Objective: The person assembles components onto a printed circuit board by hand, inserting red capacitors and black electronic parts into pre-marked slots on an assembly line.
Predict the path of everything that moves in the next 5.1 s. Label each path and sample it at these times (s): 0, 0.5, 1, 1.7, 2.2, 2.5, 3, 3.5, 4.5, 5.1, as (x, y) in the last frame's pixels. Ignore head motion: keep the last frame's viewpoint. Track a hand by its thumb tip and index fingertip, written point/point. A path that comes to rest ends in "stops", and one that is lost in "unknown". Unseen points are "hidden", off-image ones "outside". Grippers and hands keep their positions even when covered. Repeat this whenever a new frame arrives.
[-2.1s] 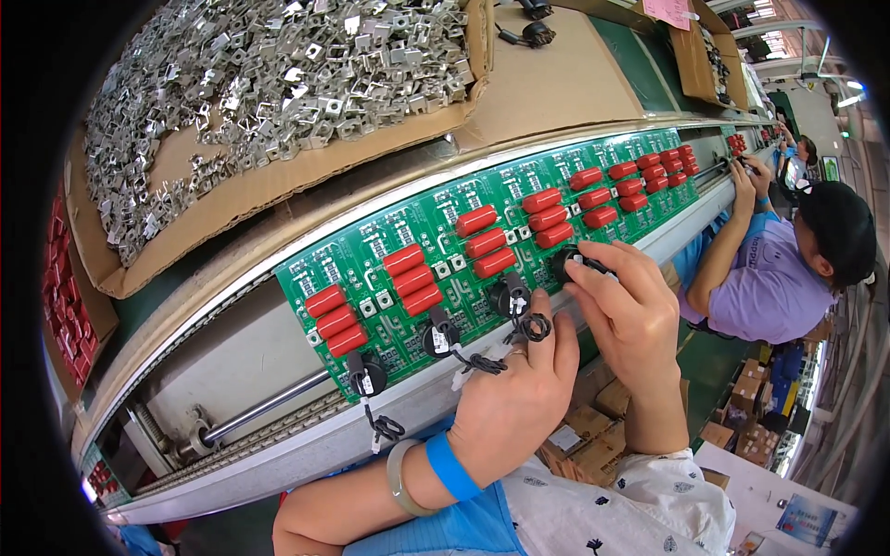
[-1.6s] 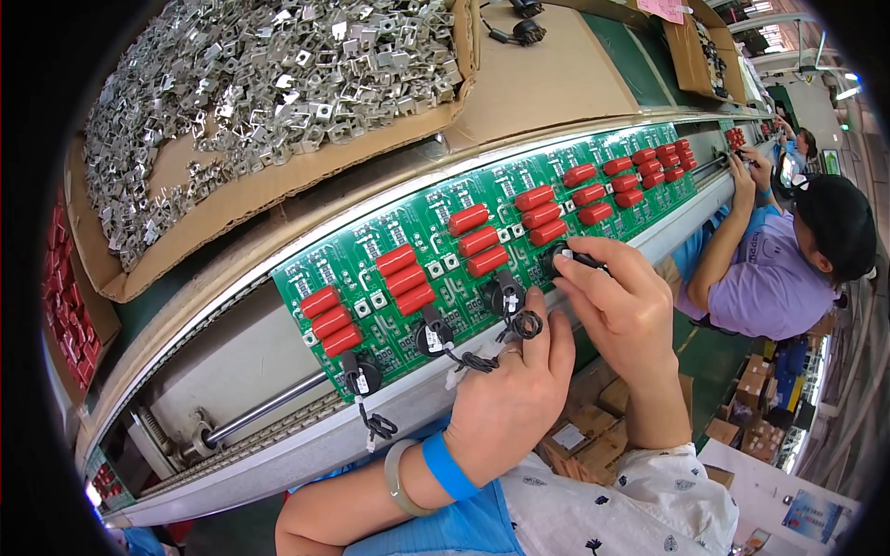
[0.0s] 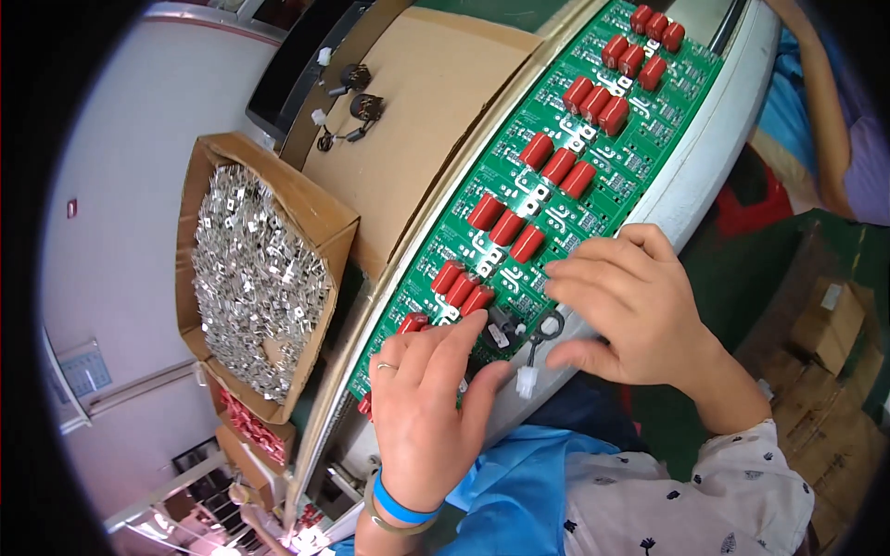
black round transformer with wire lead: (502, 329) (492, 344) (495, 346) (504, 342) (503, 339) (505, 344) (502, 342) (493, 349) (502, 348) (505, 334)
left hand: (495, 370)/(480, 317) (488, 373)/(475, 322) (485, 376)/(480, 324) (492, 374)/(493, 318) (495, 372)/(488, 314) (495, 374)/(493, 318) (499, 374)/(486, 317) (494, 374)/(474, 333) (508, 372)/(488, 329) (517, 353)/(490, 324)
right hand: (549, 354)/(566, 291) (553, 363)/(557, 309) (555, 364)/(557, 308) (555, 362)/(554, 314) (558, 360)/(563, 318) (559, 362)/(559, 315) (560, 351)/(561, 313) (563, 354)/(557, 313) (564, 357)/(561, 315) (565, 336)/(563, 303)

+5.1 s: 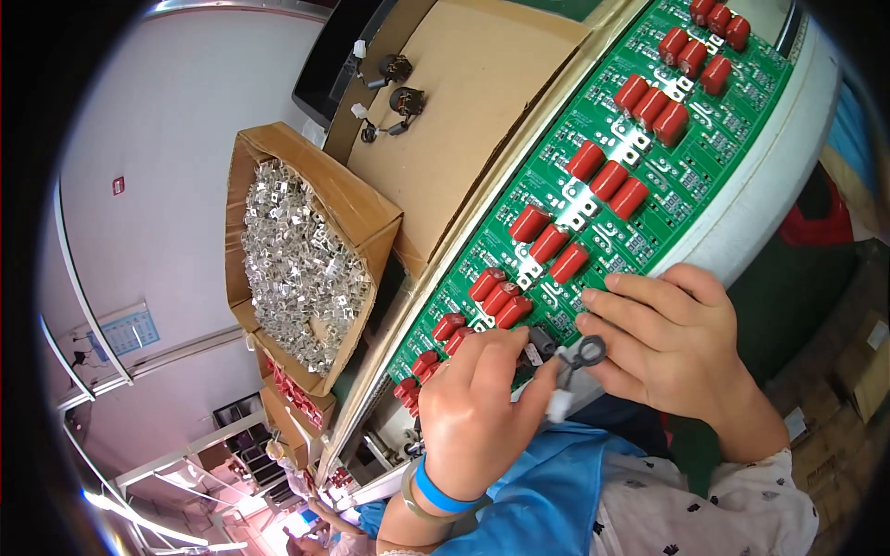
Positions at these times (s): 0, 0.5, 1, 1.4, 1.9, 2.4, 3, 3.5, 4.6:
black round transformer with wire lead: (537, 347) (467, 391) (424, 441) (386, 457) (379, 461) (374, 478) (378, 479) stops
left hand: (547, 367)/(522, 338) (490, 416)/(449, 369) (454, 471)/(400, 424) (408, 479)/(351, 435) (402, 474)/(363, 434) (397, 494)/(359, 454) (402, 496)/(363, 463) (401, 489)/(366, 454) (407, 487)/(368, 460)
right hand: (597, 357)/(599, 324) (601, 351)/(597, 317) (515, 445)/(500, 448) (462, 404)/(459, 396) (404, 478)/(382, 466) (396, 498)/(374, 493) (396, 497)/(382, 493) (398, 484)/(383, 484) (396, 489)/(380, 490)

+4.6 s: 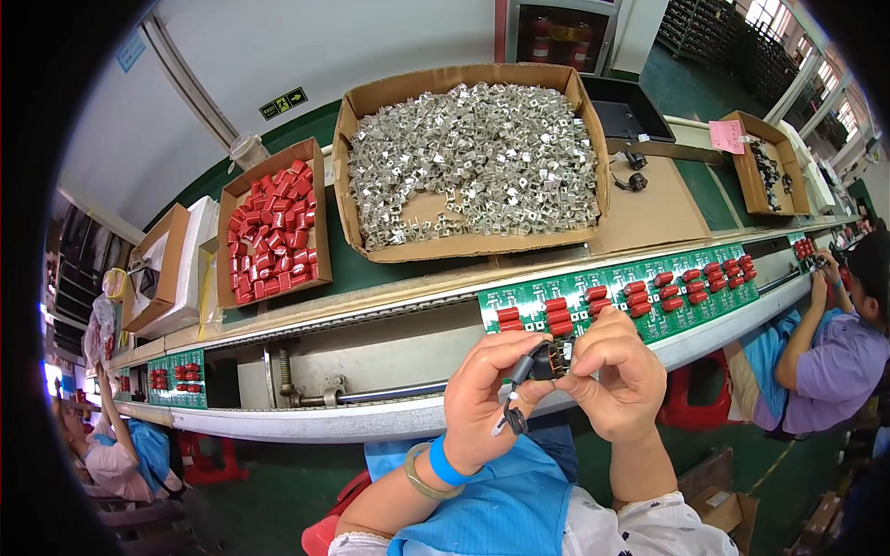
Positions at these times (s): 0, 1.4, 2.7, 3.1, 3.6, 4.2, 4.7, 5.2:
black round transformer with wire lead: (548, 360) (550, 364) (569, 349) (644, 422) (664, 405) (658, 336) (652, 339) (652, 340)
left hand: (553, 388)/(538, 341) (556, 392)/(540, 342) (563, 378)/(572, 324) (638, 440)/(652, 389) (652, 407)/(654, 388) (638, 412)/(636, 374) (637, 405)/(637, 371) (634, 397)/(638, 372)
right hand: (547, 385)/(573, 367) (556, 390)/(586, 355) (599, 397)/(632, 344) (643, 443)/(658, 404) (653, 425)/(669, 391) (660, 354)/(664, 326) (651, 358)/(656, 330) (652, 359)/(656, 331)

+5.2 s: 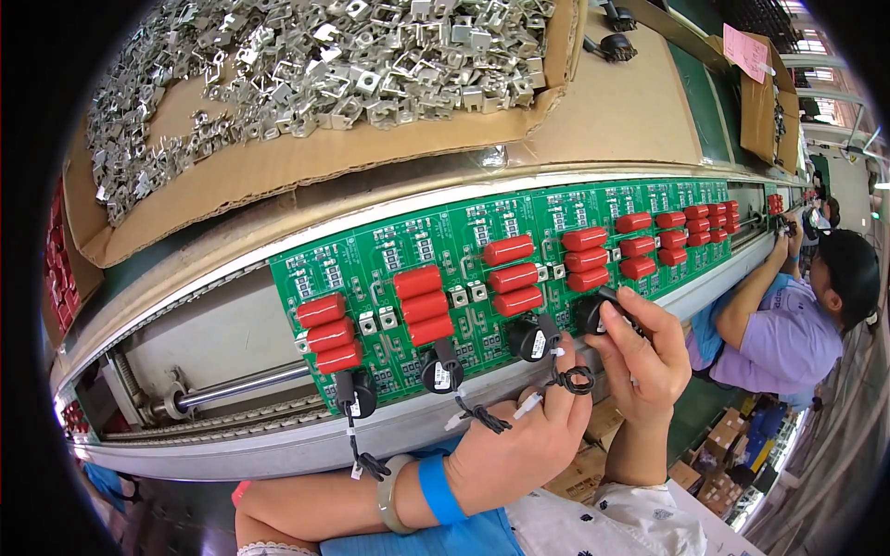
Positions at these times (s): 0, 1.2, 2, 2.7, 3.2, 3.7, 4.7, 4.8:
black round transformer with wire lead: (592, 314) (595, 314) (707, 325) (662, 310) (677, 315) (703, 331) (762, 418) (762, 418)
green circuit board with capacitors and transformers: (421, 306) (421, 306) (421, 306) (421, 306) (421, 306) (421, 306) (497, 320) (509, 294)
green circuit board with red capacitors: (637, 247) (637, 247) (637, 247) (637, 247) (637, 247) (637, 247) (691, 274) (693, 274)
green circuit board with red capacitors: (718, 222) (718, 222) (718, 222) (718, 222) (718, 222) (718, 222) (785, 286) (774, 285)
left hand: (554, 404)/(564, 365) (551, 411)/(567, 363) (564, 341)/(596, 306) (550, 343)/(575, 302) (560, 344)/(588, 306) (570, 343)/(599, 298) (274, 388)/(297, 285) (294, 330)/(325, 248)
right hand: (587, 338)/(604, 308) (582, 340)/(608, 301) (587, 362)/(603, 334) (591, 357)/(595, 333) (600, 357)/(602, 348) (598, 349)/(613, 332) (563, 401)/(578, 394) (536, 394)/(550, 389)

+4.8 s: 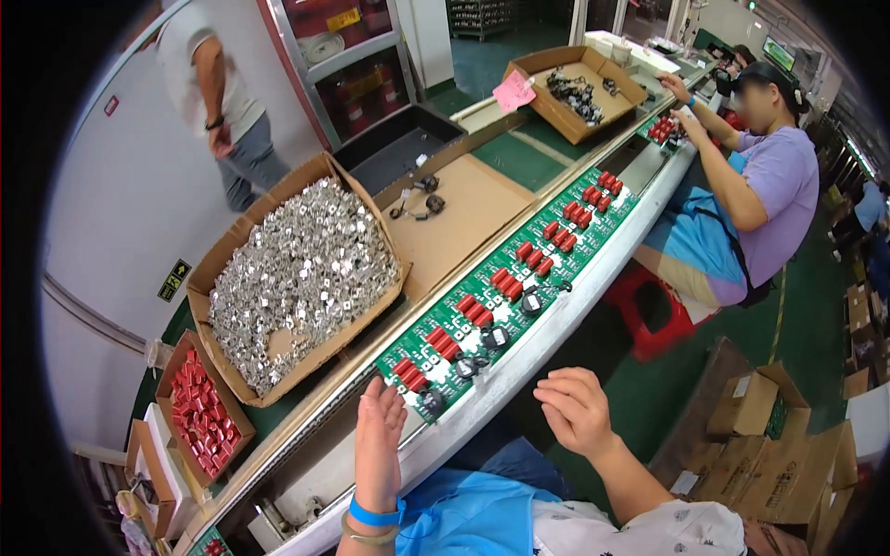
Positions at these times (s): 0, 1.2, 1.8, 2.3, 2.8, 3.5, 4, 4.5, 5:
green circuit board with capacitors and transformers: (444, 346) (545, 242) stops
green circuit board with red capacitors: (535, 260) (599, 184) stops
green circuit board with red capacitors: (595, 199) (642, 141) stops
green circuit board with red capacitors: (213, 546) (213, 546) outside (241, 538) (324, 463) (351, 440) stops
red capacitor: hidden hidden hidden hidden hidden hidden (213, 394) (304, 431) (327, 431)
red capacitor: hidden hidden hidden hidden hidden hidden hidden (257, 417) (238, 431)
left hand: (358, 395)/(378, 378) (457, 337)/(463, 316) (240, 539)/outside (273, 527)/(268, 545) (413, 488)/(363, 477) (248, 432)/(244, 423) (247, 424)/(237, 420) (255, 417)/(245, 427) (239, 436)/(237, 423)
right hand: (542, 405)/(539, 393) (537, 390)/(528, 382) (411, 445)/(400, 442) (412, 450)/(403, 447) (387, 441)/(370, 442) (239, 399)/(236, 400) (225, 396)/(217, 391) (306, 438)/(295, 428) (332, 434)/(323, 425)

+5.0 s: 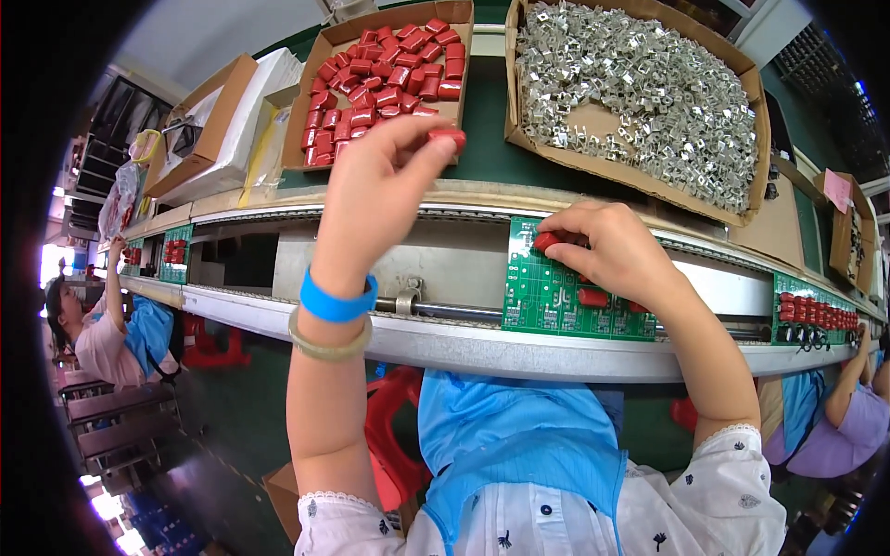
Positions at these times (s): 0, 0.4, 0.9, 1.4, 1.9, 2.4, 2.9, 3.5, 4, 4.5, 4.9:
red capacitor: (548, 242) (545, 251) (540, 250) (534, 250) (530, 249) (529, 248) (532, 250) (540, 248) (553, 251) stops
red capacitor: (446, 139) (531, 338) (500, 271) (514, 262) (528, 266) (530, 262) (537, 269) hidden hidden (553, 268) (550, 269)
red capacitor: hidden hidden hidden hidden hidden hidden hidden hidden (425, 116) (514, 141) (575, 281)
left hand: (447, 147)/(452, 130) (523, 348)/(529, 330) (499, 287)/(504, 258) (505, 275)/(511, 253) (512, 272)/(527, 255) (510, 270)/(529, 253) (513, 278)/(534, 257) (522, 282)/(542, 262) (529, 293)/(548, 273) (523, 274)/(546, 270) (523, 266)/(546, 262)
right hand: (554, 251)/(546, 231) (544, 263)/(539, 242) (539, 259)/(535, 240) (551, 268)/(533, 234) (557, 270)/(539, 240) (558, 269)/(539, 239) (563, 265)/(547, 250) (562, 261)/(547, 240) (435, 120)/(441, 110) (519, 142)/(496, 121) (580, 300)/(569, 267)

